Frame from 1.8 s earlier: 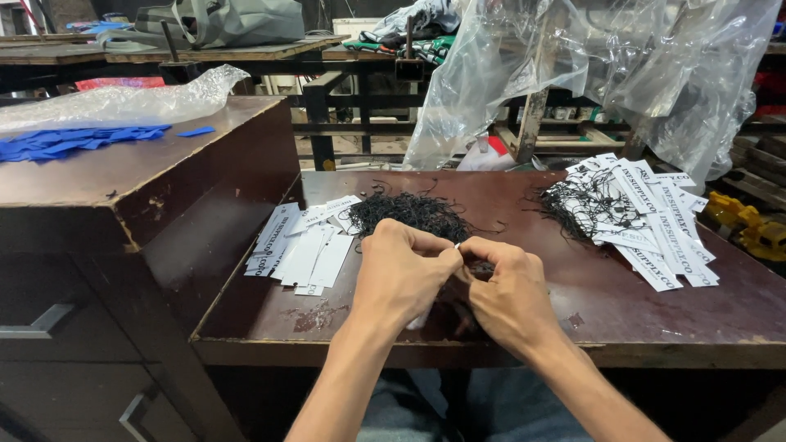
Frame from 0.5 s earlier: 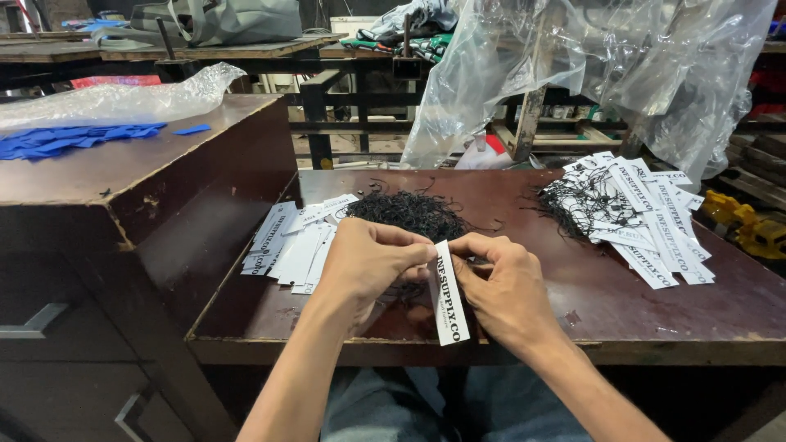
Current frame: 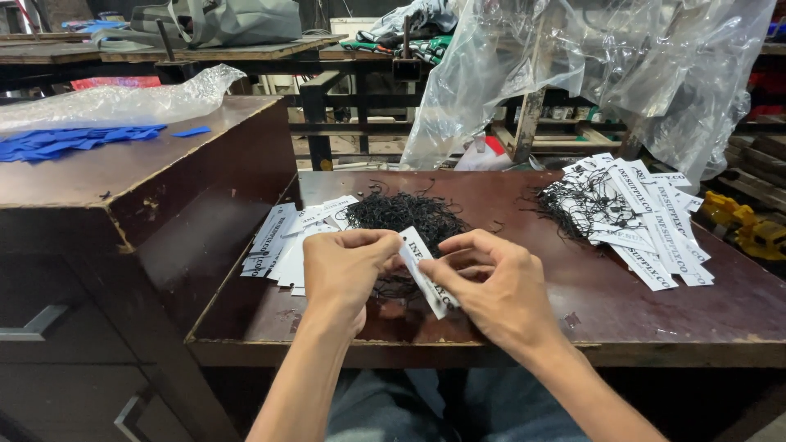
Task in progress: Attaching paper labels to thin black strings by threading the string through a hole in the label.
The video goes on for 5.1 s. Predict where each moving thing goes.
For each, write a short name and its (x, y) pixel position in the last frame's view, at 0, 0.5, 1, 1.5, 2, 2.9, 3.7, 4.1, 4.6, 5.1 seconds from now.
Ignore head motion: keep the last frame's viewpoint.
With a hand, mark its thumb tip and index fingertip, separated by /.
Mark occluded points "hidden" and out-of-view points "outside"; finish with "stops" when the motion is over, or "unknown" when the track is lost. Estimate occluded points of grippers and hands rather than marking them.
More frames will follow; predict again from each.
white printed paper label: (425, 270) (428, 253) (430, 251) (438, 243) (442, 235) (470, 208) (523, 185) (546, 175) (516, 193) (529, 175)
thin black string: hidden (395, 236) (381, 242) (372, 234) (350, 238) (354, 231) (486, 203) (496, 198) (476, 204) (489, 190)
left hand: (400, 245)/(394, 234) (393, 241)/(392, 229) (365, 249)/(358, 237) (331, 247)/(331, 246) (306, 256)/(301, 260) (286, 260)/(280, 263) (372, 289)/(376, 295) (421, 251)/(422, 242) (484, 196)/(477, 195) (456, 173)/(463, 182)
right hand: (420, 267)/(434, 251) (417, 280)/(436, 249) (422, 280)/(435, 246) (435, 271)/(444, 247) (437, 263)/(449, 236) (469, 235)/(476, 206) (522, 214)/(530, 183) (543, 199)/(551, 173) (515, 213)/(518, 185) (523, 199)/(533, 173)

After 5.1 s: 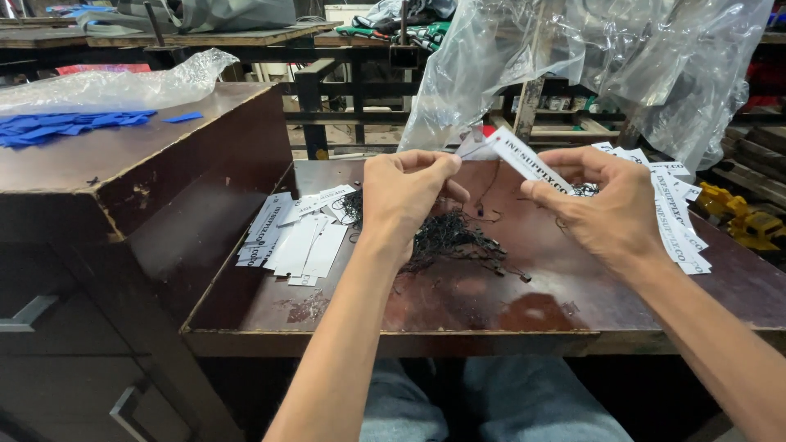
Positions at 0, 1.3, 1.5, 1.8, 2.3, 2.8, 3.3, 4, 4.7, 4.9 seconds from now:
white printed paper label: (531, 163) (663, 178) (661, 180) (659, 184) hidden hidden hidden hidden hidden hidden
thin black string: (490, 178) (616, 166) hidden hidden hidden hidden hidden hidden hidden hidden
left hand: (456, 160)/(464, 170) (430, 188)/(432, 172) (342, 213)/(352, 210) (332, 226)/(343, 232) (334, 240)/(343, 249) (339, 242)/(346, 243) (333, 240)/(337, 243) (316, 232)/(324, 234) (274, 223)/(280, 223) (272, 225)/(280, 228)
right hand: (524, 187)/(535, 161) (653, 174)/(689, 179) (648, 174)/(679, 182) (647, 176)/(680, 181) (614, 161)/(619, 151) (510, 234)/(499, 225) (485, 272)/(479, 268) (407, 283)/(402, 289) (446, 228)/(439, 236) (460, 226)/(447, 235)

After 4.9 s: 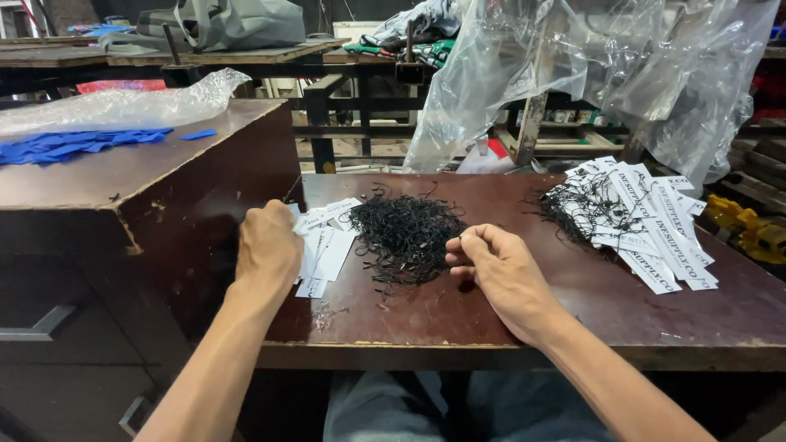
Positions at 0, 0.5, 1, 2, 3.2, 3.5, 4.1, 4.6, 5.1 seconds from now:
white printed paper label: hidden (293, 215) (317, 218) (431, 253) (431, 274) (426, 277) (427, 257) (432, 230) (444, 230)
thin black string: (457, 248) (458, 250) (450, 253) (455, 245) (453, 242) (452, 244) (418, 223) (407, 206) (409, 210)
left hand: (281, 237)/(289, 240) (270, 232)/(277, 234) (328, 234)/(328, 223) (448, 263)/(439, 237) (441, 246)/(449, 237) (441, 252)/(450, 247) (422, 227)/(420, 220) (411, 207)/(407, 204) (405, 214)/(401, 214)
right hand: (464, 240)/(451, 248) (460, 248)/(458, 253) (450, 250)/(456, 243) (452, 249)/(453, 233) (446, 244)/(450, 230) (444, 248)/(449, 233) (441, 240)/(451, 236) (435, 274)/(448, 229) (441, 262)/(455, 232)

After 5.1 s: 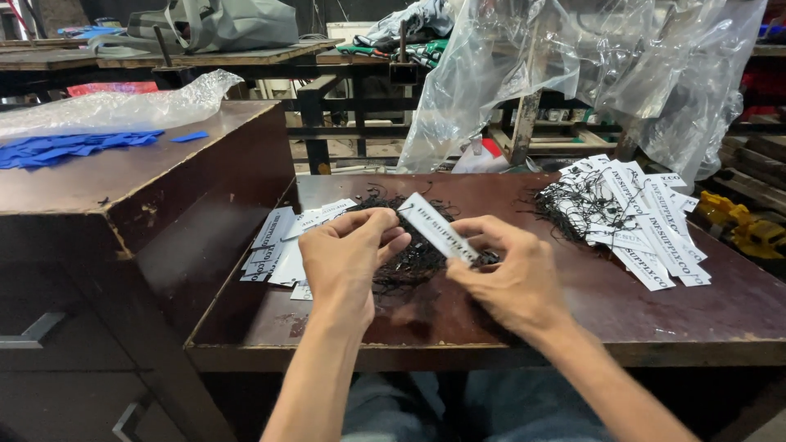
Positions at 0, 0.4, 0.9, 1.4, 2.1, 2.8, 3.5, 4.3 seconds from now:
white printed paper label: (437, 230) (464, 219) (468, 213) (481, 209) (602, 166) (663, 205) (664, 217) (664, 217)
thin black string: (403, 210) (405, 213) (397, 214) (394, 217) (566, 181) hidden hidden hidden
left hand: (398, 214)/(395, 214) (377, 226)/(373, 226) (352, 231)/(348, 232) (335, 242)/(331, 241) (394, 264)/(391, 259) (386, 266)/(391, 267) (379, 255)/(382, 253) (329, 243)/(334, 239)
right hand: (435, 262)/(449, 231) (470, 249)/(475, 219) (477, 244)/(482, 213) (486, 242)/(497, 213) (614, 195)/(626, 171) (650, 204)/(683, 204) (531, 232)/(531, 229) (442, 268)/(439, 260)

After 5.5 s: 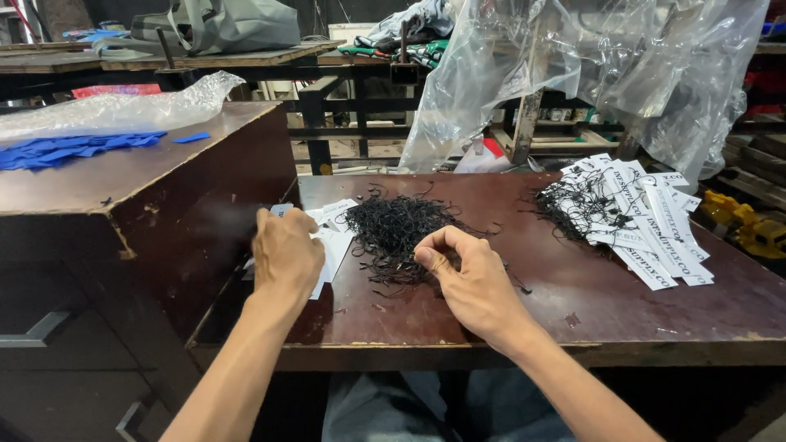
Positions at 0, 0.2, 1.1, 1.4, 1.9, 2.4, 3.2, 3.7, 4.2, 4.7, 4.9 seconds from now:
white printed paper label: hidden hidden hidden hidden (352, 226) (394, 277) (421, 282) (417, 286) (406, 255) (426, 245) (444, 241)
thin black string: (418, 252) (418, 252) (418, 252) (418, 252) (417, 243) (415, 244) (419, 243) (409, 245) (382, 231) (387, 224) (396, 225)
left hand: (309, 245)/(311, 232) (303, 244)/(298, 227) (296, 219)/(291, 202) (288, 207)/(288, 197) (350, 219)/(351, 216) (410, 263)/(419, 246) (418, 250)/(418, 245) (410, 253)/(409, 253) (381, 241)/(381, 235) (382, 229)/(381, 229) (375, 225)/(374, 227)
right hand: (417, 244)/(415, 259) (419, 244)/(416, 259) (420, 244)/(417, 259) (419, 246)/(418, 259) (419, 242)/(417, 253) (416, 240)/(412, 253) (417, 233)/(412, 252) (404, 249)/(405, 252) (391, 275)/(417, 235) (412, 270)/(422, 240) (442, 266)/(444, 227)

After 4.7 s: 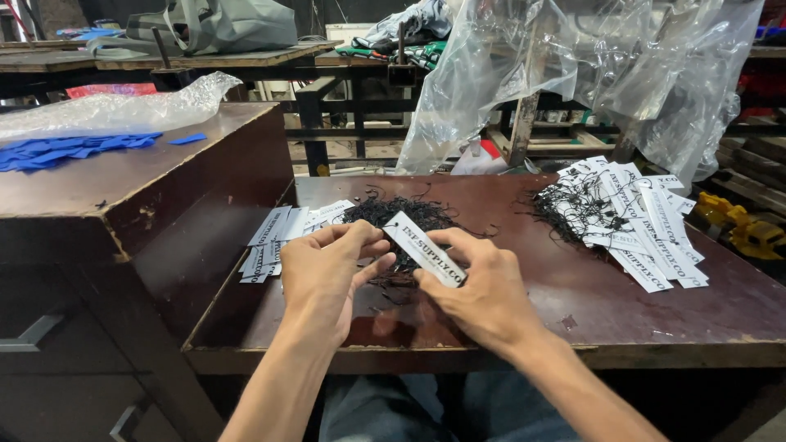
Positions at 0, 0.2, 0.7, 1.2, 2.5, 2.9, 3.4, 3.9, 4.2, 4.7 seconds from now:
white printed paper label: (425, 249) (443, 245) (468, 221) (493, 212) (637, 185) (655, 219) (661, 232) stops
thin black string: (386, 227) (394, 228) (403, 215) (407, 209) (589, 190) hidden hidden hidden hidden hidden
left hand: (380, 233)/(380, 232) (373, 229)/(373, 230) (359, 226)/(360, 227) (345, 232)/(343, 233) (384, 270)/(383, 270) (379, 268)/(382, 272) (354, 250)/(356, 249) (314, 242)/(286, 202) (296, 242)/(291, 235) (292, 246)/(275, 209)
right hand: (411, 273)/(421, 243) (440, 269)/(442, 230) (467, 245)/(464, 218) (491, 235)/(491, 211) (620, 198)/(648, 178) (634, 206)/(670, 209) (544, 227)/(548, 213) (504, 249)/(505, 241) (509, 250)/(506, 243) (487, 255)/(481, 247)

